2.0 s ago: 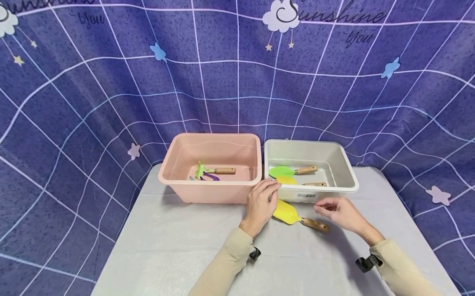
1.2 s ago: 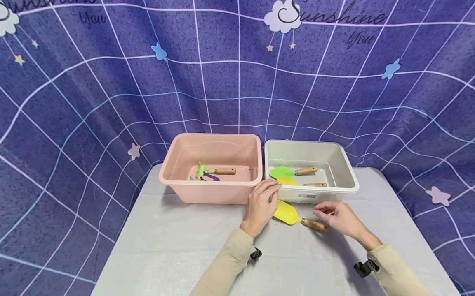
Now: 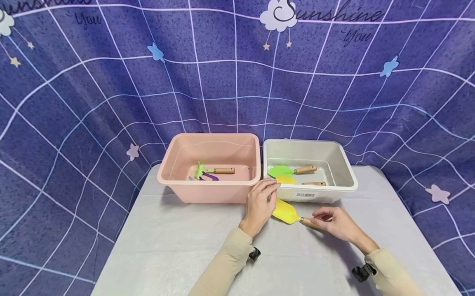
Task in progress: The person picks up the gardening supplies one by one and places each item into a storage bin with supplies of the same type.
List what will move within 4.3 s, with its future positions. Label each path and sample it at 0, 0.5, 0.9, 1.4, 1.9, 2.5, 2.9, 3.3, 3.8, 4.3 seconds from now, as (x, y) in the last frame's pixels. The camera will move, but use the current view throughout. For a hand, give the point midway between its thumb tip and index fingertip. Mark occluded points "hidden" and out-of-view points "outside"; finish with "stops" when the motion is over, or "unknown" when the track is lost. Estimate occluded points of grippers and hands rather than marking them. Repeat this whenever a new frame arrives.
yellow square shovel with wooden handle: (297, 218) (297, 218) (297, 218) (297, 219) (298, 218) (300, 217) (302, 215) (304, 214) (306, 214) (308, 214)
right hand: (307, 219) (307, 223) (308, 226) (307, 225) (308, 224) (310, 219) (312, 216) (313, 215) (315, 214) (317, 214)

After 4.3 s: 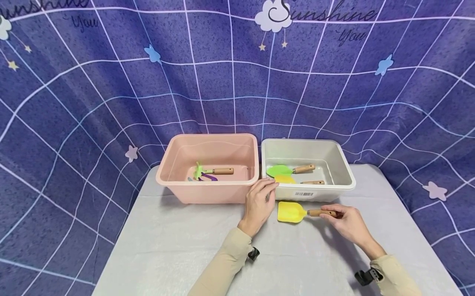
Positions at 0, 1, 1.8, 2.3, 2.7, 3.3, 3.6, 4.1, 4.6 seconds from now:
yellow square shovel with wooden handle: (307, 213) (309, 213) (311, 213) (312, 211) (313, 210) (314, 209) stops
right hand: (316, 212) (319, 213) (321, 213) (323, 211) (324, 209) (325, 209) stops

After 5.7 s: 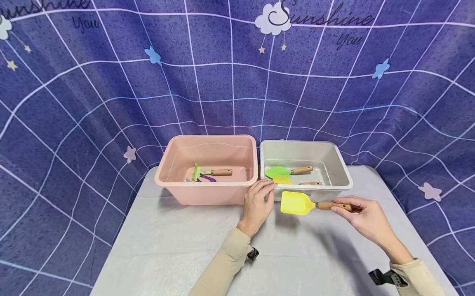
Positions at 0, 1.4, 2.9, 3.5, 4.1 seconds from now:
yellow square shovel with wooden handle: (315, 205) (315, 198) (315, 185) (311, 183) (311, 179)
right hand: (328, 205) (330, 198) (329, 186) (326, 183) (324, 179)

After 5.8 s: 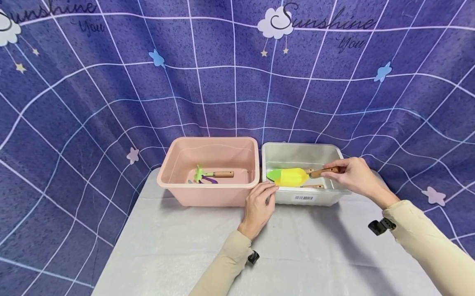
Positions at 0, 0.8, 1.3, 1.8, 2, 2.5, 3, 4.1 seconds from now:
yellow square shovel with wooden handle: (307, 176) (301, 176) (297, 176) (294, 175) (294, 176) (295, 186) stops
right hand: (318, 172) (308, 172) (304, 171) (300, 171) (300, 172) (300, 172) (302, 172) (302, 177)

